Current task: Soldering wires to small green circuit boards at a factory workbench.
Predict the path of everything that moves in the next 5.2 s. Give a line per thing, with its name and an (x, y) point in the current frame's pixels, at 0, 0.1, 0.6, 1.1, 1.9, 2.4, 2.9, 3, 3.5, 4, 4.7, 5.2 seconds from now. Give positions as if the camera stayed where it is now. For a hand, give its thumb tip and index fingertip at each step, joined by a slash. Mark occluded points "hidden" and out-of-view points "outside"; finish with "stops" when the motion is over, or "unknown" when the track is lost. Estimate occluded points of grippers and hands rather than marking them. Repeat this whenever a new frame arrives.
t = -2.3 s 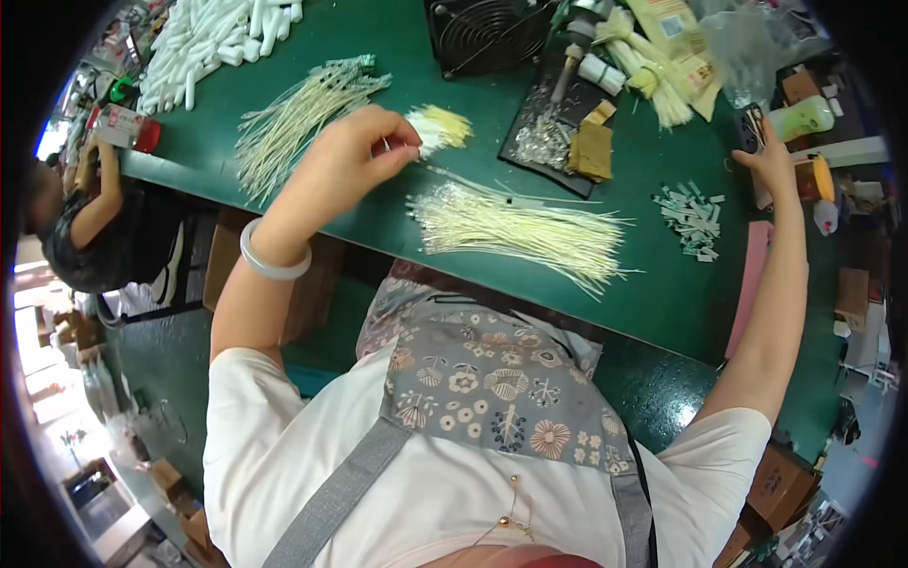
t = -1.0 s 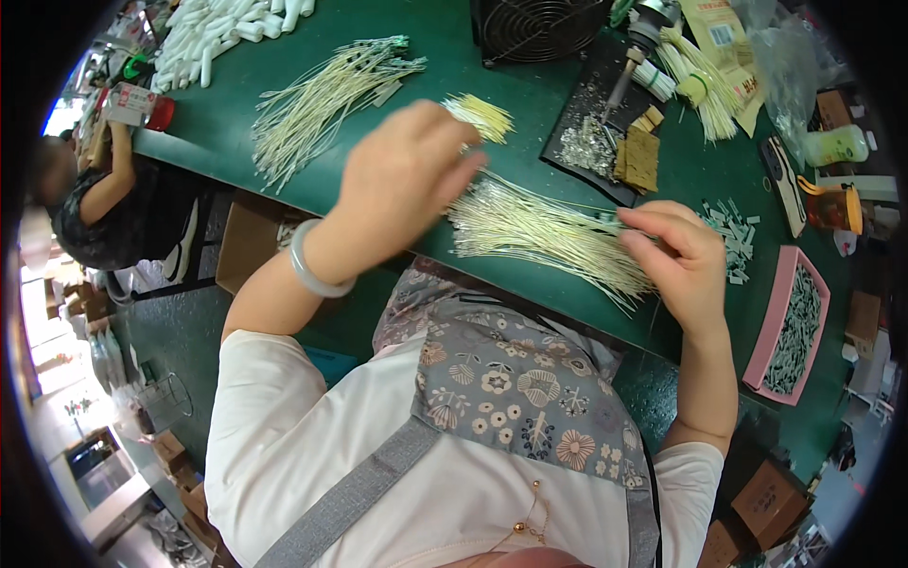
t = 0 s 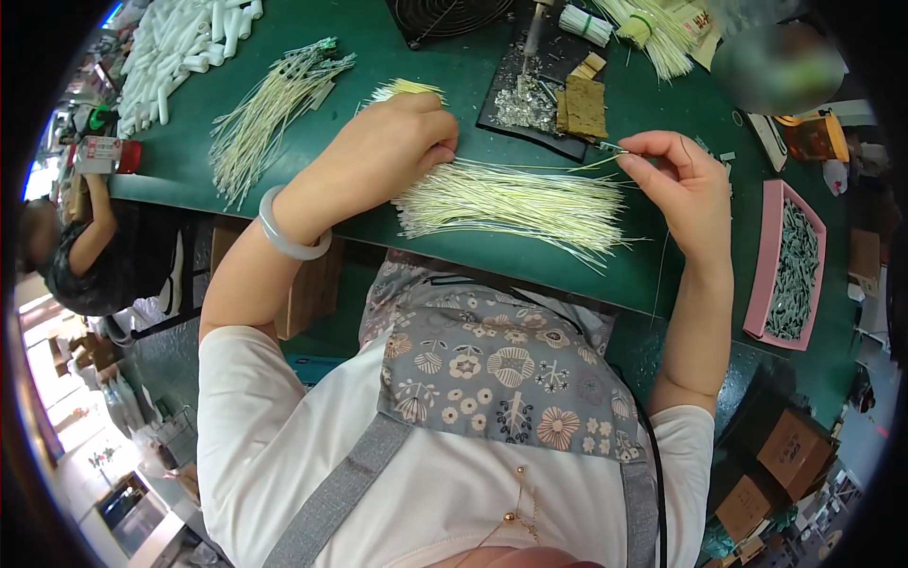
small green circuit board with long wires: (610, 148) (602, 148) (588, 152) (553, 184) (571, 166) (567, 171) (562, 162) (562, 170) (553, 178) hidden hidden (563, 168)
thin solder wire: (663, 263) (659, 261) (653, 257) (641, 277) hidden hidden hidden hidden hidden hidden hidden (628, 234)
short yellow wire: hidden hidden hidden hidden hidden hidden hidden hidden hidden (516, 182) (532, 162) (542, 149)
left hand: (440, 150)/(440, 139) (437, 151)/(436, 140) (433, 146)/(429, 137) (436, 142)/(440, 127) (438, 146)/(439, 142) (444, 150)/(435, 141) (465, 140)/(451, 130) (482, 141)/(467, 129) (428, 153)/(410, 147) (513, 215)/(510, 175) (540, 189)/(528, 197) (517, 155)/(509, 160)
right hand: (623, 161)/(623, 143) (617, 161)/(618, 145) (603, 164)/(604, 151) (577, 189)/(575, 176) (585, 176)/(587, 165) (585, 180)/(580, 171) (581, 177)/(580, 165) (575, 182)/(574, 168) (573, 188)/(573, 180) (535, 217)/(535, 210) (562, 224)/(560, 211) (580, 168)/(581, 153)

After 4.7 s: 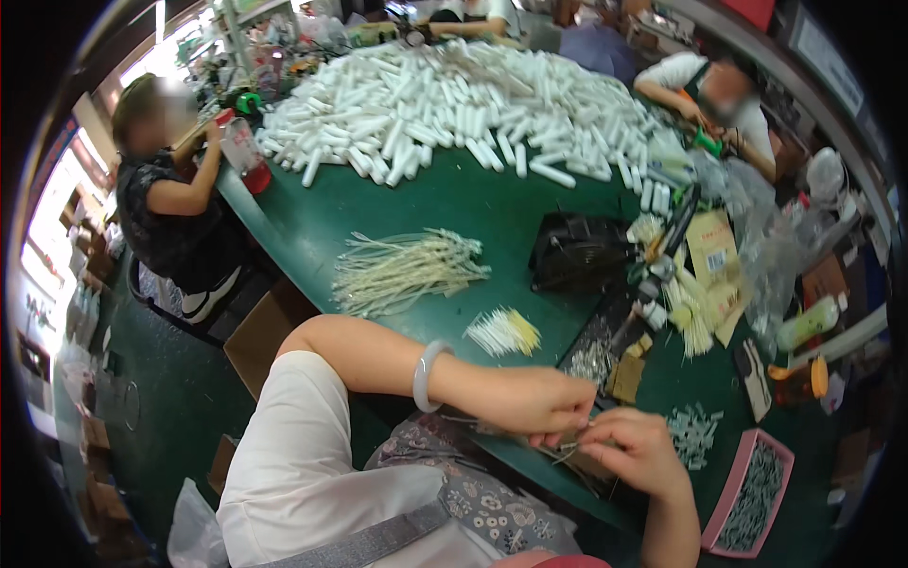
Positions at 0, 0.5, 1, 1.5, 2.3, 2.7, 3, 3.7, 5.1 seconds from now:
small green circuit board with long wires: hidden (597, 405) (579, 407) (581, 412) (585, 391) (586, 381) (588, 367) (597, 355) (600, 349)
thin solder wire: hidden (627, 460) (650, 403) (652, 401) (633, 403) (637, 387) (646, 368) hidden (606, 434)
short yellow wire: (581, 401) (591, 393) (586, 392) (586, 400) hidden hidden hidden (601, 367) (604, 361)
left hand: (581, 421)/(569, 423) (574, 394)/(566, 395) (563, 396)/(563, 388) (559, 399)/(567, 391) (573, 386)/(572, 379) (573, 386)/(569, 379) (578, 372)/(570, 367) (583, 359)/(575, 357) (586, 352)/(578, 349)
right hand: (586, 446)/(587, 437) (609, 410)/(612, 399) (592, 409)/(593, 397) (593, 405)/(590, 401) (589, 398)/(589, 387) (591, 390)/(600, 378) (643, 379)/(627, 378) (601, 379)/(612, 381) (605, 372)/(611, 373)

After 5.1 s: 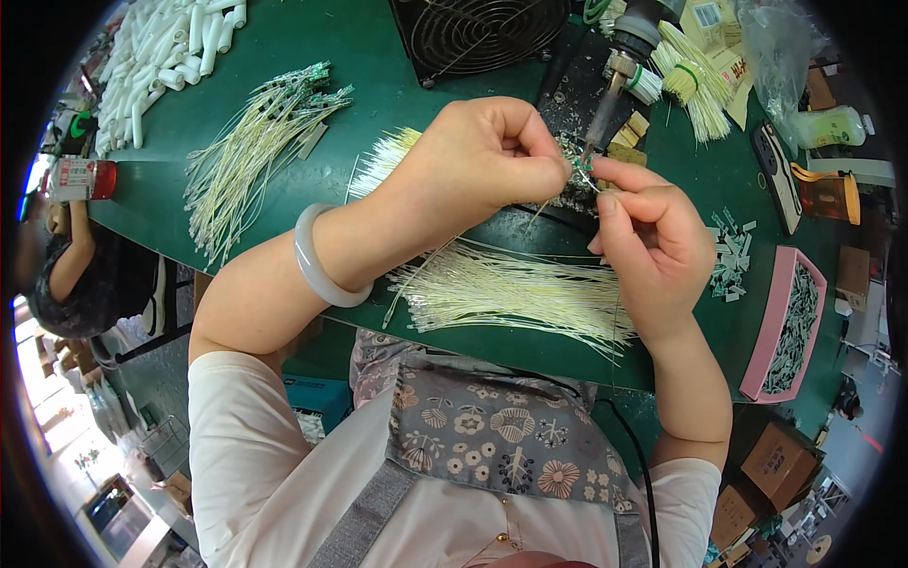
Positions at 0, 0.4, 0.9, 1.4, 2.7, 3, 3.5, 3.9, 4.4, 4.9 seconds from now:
small green circuit board with long wires: (579, 166) (580, 167) (580, 169) (570, 202) (573, 207) (570, 217) (562, 214) (565, 198) (567, 185) (580, 173)
thin solder wire: (617, 305) hidden hidden hidden (619, 299) (617, 321) (613, 311) (621, 313) (613, 338) hidden
short yellow wire: (592, 185) (593, 182) (598, 185) (596, 206) hidden hidden hidden (592, 205) (580, 194) (591, 180)
left hand: (557, 174)/(543, 171) (562, 171)/(545, 170) (557, 180)/(543, 175) (548, 208)/(537, 203) (554, 212)/(539, 207) (552, 220)/(542, 212) (545, 225)/(534, 216) (539, 202)/(527, 195) (541, 189)/(528, 183) (554, 179)/(539, 172)
right hand: (596, 202)/(607, 203) (599, 199)/(609, 202) (606, 203)/(615, 207) (599, 212)/(620, 221) (587, 202)/(573, 211) (586, 213)/(569, 223) (570, 213)/(566, 219) (601, 216)/(609, 205) (587, 212)/(600, 213) (598, 197)/(613, 200)

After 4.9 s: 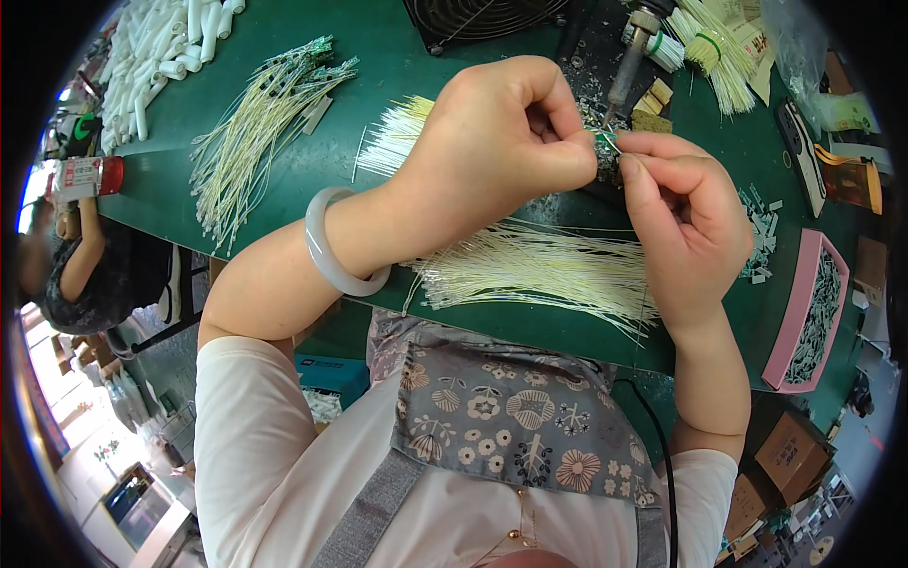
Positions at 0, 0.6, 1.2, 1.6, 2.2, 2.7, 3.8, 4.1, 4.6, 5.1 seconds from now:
small green circuit board with long wires: (603, 141) (605, 133) (601, 132) (606, 129) (607, 123) (598, 143) (589, 201) (580, 232) (561, 236) (558, 238)
thin solder wire: hidden hidden hidden hidden hidden (649, 301) (654, 336) (649, 359) (645, 353) (648, 350)
left hand: (575, 147)/(559, 139) (574, 139)/(559, 131) (565, 144)/(555, 133) (573, 141)/(565, 131) (583, 134)/(566, 127) (563, 156)/(551, 148) (556, 217)/(558, 204) (521, 175)/(518, 153) (426, 133)/(421, 116) (422, 147)/(413, 140)
right hand: (622, 166)/(639, 169) (622, 159)/(640, 163) (624, 161)/(633, 165) (625, 158)/(635, 161) (626, 153)/(636, 156) (625, 169)/(638, 166) (603, 219)/(606, 191) (600, 249)/(604, 223) (585, 251)/(588, 227) (582, 253)/(584, 234)

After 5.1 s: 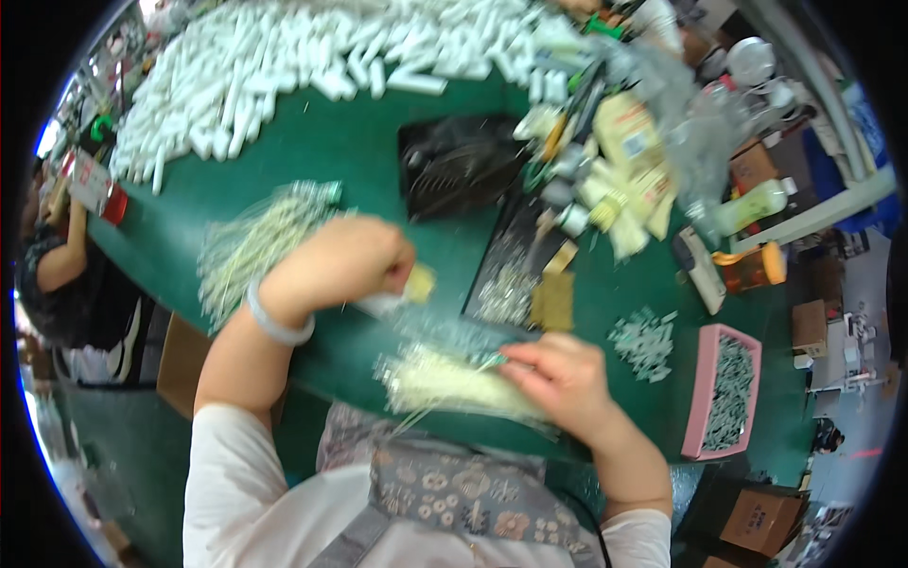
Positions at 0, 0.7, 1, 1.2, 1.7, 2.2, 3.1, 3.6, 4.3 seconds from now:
small green circuit board with long wires: (487, 359) (497, 342) (501, 341) (502, 336) (497, 339) (503, 339) (511, 305) (518, 284) (517, 276)
thin solder wire: (560, 433) (563, 430) (560, 430) (560, 429) (562, 430) hidden hidden hidden (543, 386)
short white wire: hidden (429, 258) (458, 287) (478, 307) (498, 308) (505, 329) (521, 314) (527, 292) (528, 285)
left hand: (390, 286)/(384, 280) (429, 270)/(422, 249) (451, 285)/(442, 273) (466, 310)/(467, 297) (479, 324)/(475, 314) (484, 348)/(477, 335) (494, 314)/(484, 307) (501, 295)/(488, 286) (500, 286)/(488, 279)
right hand: (504, 370)/(506, 356) (510, 354)/(514, 336) (514, 355)/(517, 337) (514, 351)/(518, 332) (515, 352)/(519, 332) (506, 350)/(508, 331) (521, 328)/(533, 326) (529, 307)/(539, 309) (530, 298)/(537, 296)

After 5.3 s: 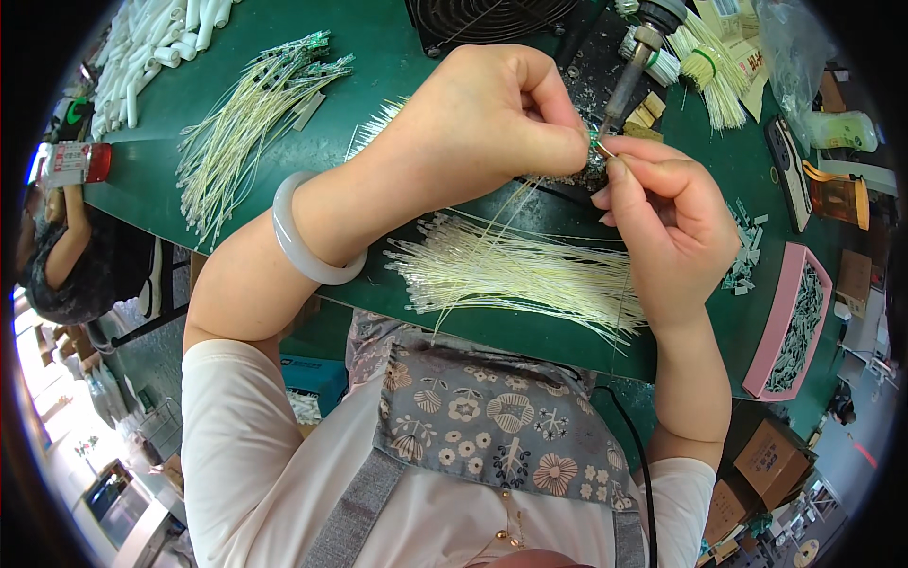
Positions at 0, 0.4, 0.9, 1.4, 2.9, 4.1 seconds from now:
small green circuit board with long wires: (593, 138) (594, 138) (579, 151) (513, 159) hidden hidden
thin solder wire: (623, 298) (622, 297) (630, 300) (695, 331) (732, 305) (730, 307)
short white wire: (606, 151) (608, 146) (628, 158) hidden hidden hidden
small bare green circuit board: hidden hidden hidden hidden (737, 189) (709, 167)
left hand: (560, 150)/(547, 137) (565, 148)/(549, 132) (540, 163)/(535, 148) (471, 169)/(441, 141) (367, 132)/(358, 117) (396, 125)/(396, 108)
right hand: (609, 167)/(618, 167) (612, 161)/(620, 162) (626, 175)/(638, 172) (754, 182)/(776, 237) (742, 203)/(741, 186) (721, 177)/(720, 167)

